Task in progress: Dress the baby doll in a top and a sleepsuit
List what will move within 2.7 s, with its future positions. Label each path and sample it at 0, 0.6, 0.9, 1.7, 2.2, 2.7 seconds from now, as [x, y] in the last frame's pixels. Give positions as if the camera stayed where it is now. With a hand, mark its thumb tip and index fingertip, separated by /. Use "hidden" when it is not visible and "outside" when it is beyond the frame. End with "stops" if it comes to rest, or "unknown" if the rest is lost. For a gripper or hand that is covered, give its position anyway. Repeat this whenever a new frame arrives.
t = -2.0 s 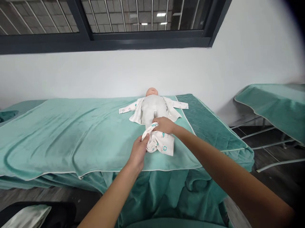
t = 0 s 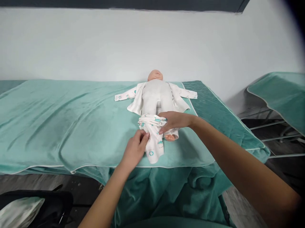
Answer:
white patterned baby pants: [154, 134] [155, 129] [157, 130] [158, 124] stops
left hand: [148, 133]/[147, 137] [144, 122]/[144, 125] [151, 131]/[153, 134] [141, 117]/[141, 120] [142, 118]/[141, 117] [140, 119]/[142, 112]
right hand: [160, 134]/[160, 126] [158, 123]/[156, 120] [158, 122]/[155, 119] [156, 114]/[157, 114] [156, 119]/[156, 116] [160, 112]/[160, 113]

